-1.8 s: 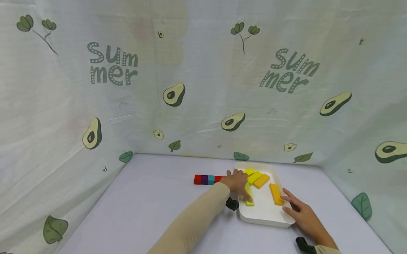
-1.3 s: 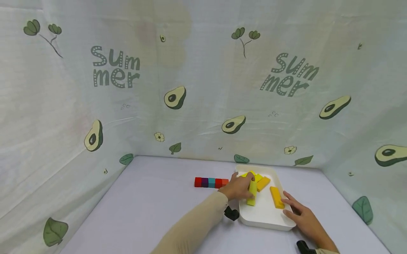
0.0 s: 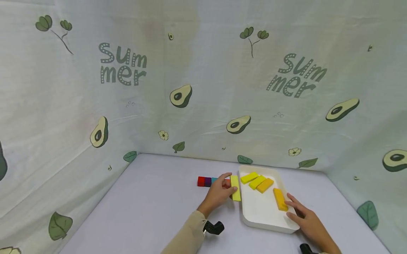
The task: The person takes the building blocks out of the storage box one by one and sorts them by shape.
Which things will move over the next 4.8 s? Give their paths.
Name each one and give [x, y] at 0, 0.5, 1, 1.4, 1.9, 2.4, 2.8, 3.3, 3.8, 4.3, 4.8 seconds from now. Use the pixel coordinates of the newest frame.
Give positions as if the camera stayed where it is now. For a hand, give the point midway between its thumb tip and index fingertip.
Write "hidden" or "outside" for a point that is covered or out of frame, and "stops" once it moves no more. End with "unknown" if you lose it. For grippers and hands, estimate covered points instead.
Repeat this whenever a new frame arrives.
pale yellow rectangular block: [235, 188] [229, 198] stops
left hand: [236, 183] [232, 191] [231, 193] [231, 197] [231, 199] [231, 201] [230, 206] [231, 207] [232, 209] [232, 208] [233, 199]

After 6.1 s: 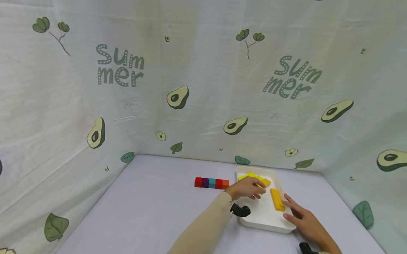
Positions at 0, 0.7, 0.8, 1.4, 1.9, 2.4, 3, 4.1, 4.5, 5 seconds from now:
left hand: [269, 193] [277, 201] [278, 201] [279, 199] [282, 201] [283, 201] [283, 204] [282, 195] [278, 192] [279, 192]

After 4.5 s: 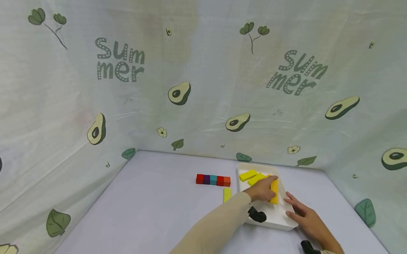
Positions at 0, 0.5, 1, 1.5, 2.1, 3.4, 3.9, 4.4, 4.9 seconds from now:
orange rectangular block: [275, 192] [274, 192] [273, 191] [271, 195] [264, 192] [239, 192] [232, 192] [224, 193] [220, 194]
left hand: [280, 189] [281, 189] [278, 189] [276, 191] [268, 189] [242, 187] [233, 189] [226, 189] [223, 190]

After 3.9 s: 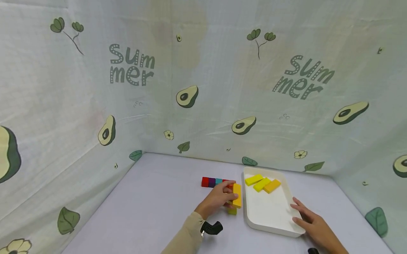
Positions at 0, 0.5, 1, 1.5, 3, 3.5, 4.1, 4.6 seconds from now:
orange rectangular block: [237, 195] [230, 196] [225, 197] [225, 199] [227, 201] stops
left hand: [239, 192] [232, 192] [228, 193] [228, 195] [228, 198] [228, 200] [228, 196] [237, 191]

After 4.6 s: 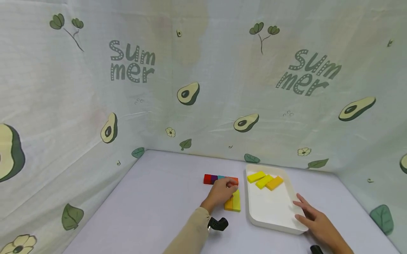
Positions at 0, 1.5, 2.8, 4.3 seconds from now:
left hand: [239, 188] [263, 172] [258, 178] [259, 181]

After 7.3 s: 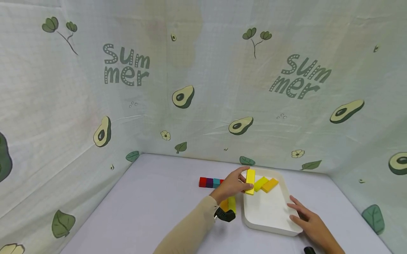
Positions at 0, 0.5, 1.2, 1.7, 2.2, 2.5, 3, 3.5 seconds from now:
bright yellow rectangular block: [250, 181] [248, 187] [236, 193] [227, 192] [218, 190] [215, 192] [213, 195] [214, 198]
left hand: [254, 179] [253, 184] [240, 190] [230, 189] [220, 186] [216, 188] [214, 191] [216, 194]

